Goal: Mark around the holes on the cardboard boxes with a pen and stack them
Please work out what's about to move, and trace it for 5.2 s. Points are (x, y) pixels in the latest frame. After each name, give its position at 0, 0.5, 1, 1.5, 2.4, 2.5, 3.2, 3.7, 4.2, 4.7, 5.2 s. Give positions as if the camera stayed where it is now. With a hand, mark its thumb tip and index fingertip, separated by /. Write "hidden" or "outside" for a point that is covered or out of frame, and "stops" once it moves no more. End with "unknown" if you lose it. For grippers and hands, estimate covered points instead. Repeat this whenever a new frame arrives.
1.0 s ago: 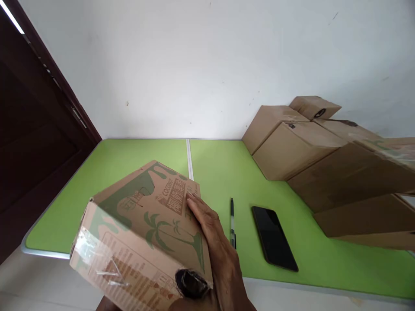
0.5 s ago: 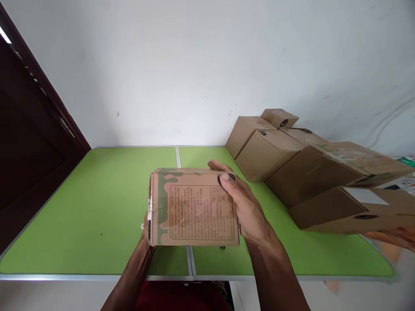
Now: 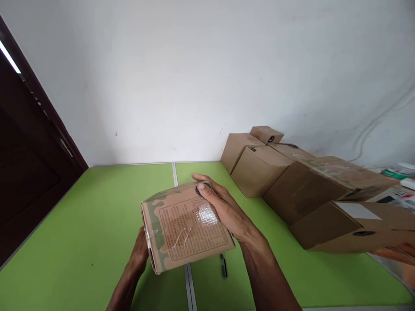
cardboard box with green palm print: (187, 226) (177, 236) (163, 242) (158, 239) (158, 207) (152, 204) (167, 232) (157, 232) stops
black and clear pen: (224, 265) (224, 265) (224, 265) (224, 265) (224, 265) (224, 265) (243, 228) (205, 262) (197, 265) (198, 266) (204, 267)
left hand: (158, 219)/(163, 221) (172, 200)/(166, 199) (160, 200)/(158, 206) (156, 202)/(160, 204) (157, 236)/(137, 185) (153, 229)/(129, 182) (173, 259)/(134, 217) (172, 254)/(139, 219) (169, 252)/(138, 218) (167, 251)/(138, 219) (168, 253)/(134, 220)
right hand: (197, 181)/(189, 174) (187, 187)/(180, 179) (163, 196)/(163, 177) (166, 197)/(161, 203) (211, 189)/(210, 177) (226, 202)/(224, 198) (238, 219)/(235, 223) (167, 238)/(162, 233) (171, 240)/(161, 228) (168, 238)/(156, 231) (174, 239)/(163, 237)

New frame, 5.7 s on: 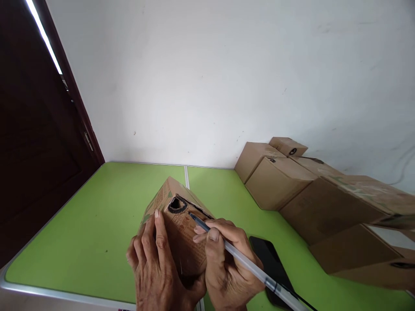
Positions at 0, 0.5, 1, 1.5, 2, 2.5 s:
cardboard box with green palm print: (180, 226) (175, 226) (176, 226) (167, 221) (171, 220) (172, 219)
black and clear pen: (246, 261) (245, 258) (254, 251) (244, 240) (238, 258) (237, 259)
left hand: (188, 254)/(156, 211) (185, 255)/(152, 212) (185, 257)/(147, 209) (184, 258)/(136, 202) (188, 255)/(140, 200) (189, 252)/(142, 199)
right hand: (214, 228)/(206, 227) (206, 220)/(199, 218) (201, 218)/(196, 207) (237, 229)/(229, 226) (236, 252)/(226, 239) (258, 275)/(281, 278)

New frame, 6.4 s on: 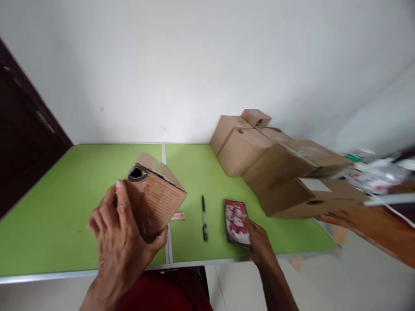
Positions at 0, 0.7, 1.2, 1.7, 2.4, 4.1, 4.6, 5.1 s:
cardboard box with green palm print: (154, 194) (139, 183) (227, 153) (254, 167) (249, 169) stops
flat brown cardboard box with white label: (311, 197) (311, 197) (311, 197) (311, 197) (311, 197) (335, 215) (345, 289) (192, 201)
black smartphone: (237, 223) (237, 222) (249, 225) (245, 220) (234, 218) (232, 226) stops
left hand: (158, 221)/(119, 180) (159, 205)/(110, 156) (228, 174)/(216, 112) (272, 167)/(265, 131) (274, 165)/(260, 138) (313, 232)/(314, 207) outside (154, 228)/(127, 176)
right hand: (236, 213)/(237, 220) (232, 218)/(238, 220) (237, 212)/(239, 206) (221, 217)/(245, 207) (221, 229)/(227, 203) (404, 208)/(376, 206) outside/(371, 265) (209, 178)/(202, 181)

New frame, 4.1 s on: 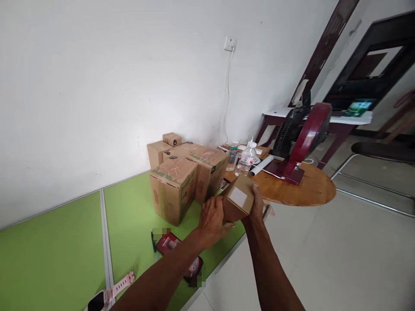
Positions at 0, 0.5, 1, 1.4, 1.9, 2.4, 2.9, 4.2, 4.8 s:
flat brown cardboard box with white label: (239, 199) (242, 279) (110, 268) (82, 269) (88, 297) outside outside (64, 288) (79, 309)
left hand: (233, 222)/(226, 200) outside outside outside outside outside outside unknown
right hand: (254, 180)/(247, 184) (291, 305)/(242, 245) (122, 228)/(123, 232) (106, 241)/(107, 250) (122, 233)/(113, 240) (71, 296)/(92, 254) outside/(64, 277) (58, 246)/(69, 245) (65, 277)/(84, 244)

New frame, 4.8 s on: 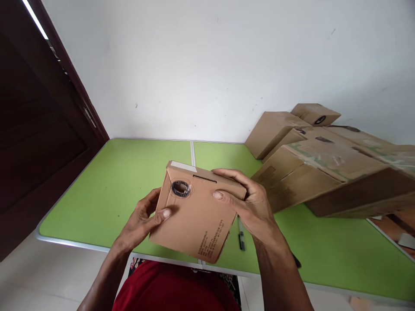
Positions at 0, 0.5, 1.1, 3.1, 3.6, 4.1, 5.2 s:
flat brown cardboard box with white label: (196, 212) (196, 221) (181, 245) (204, 216) (234, 196) (247, 198) (239, 209)
left hand: (169, 207)/(172, 190) (189, 198)/(180, 192) (171, 214)/(170, 216) (180, 222)/(171, 187) (204, 186)/(173, 144) (223, 206)/(207, 141) (218, 194)/(190, 140)
right hand: (210, 190)/(212, 175) (207, 198)/(212, 187) (179, 218)/(189, 211) unknown

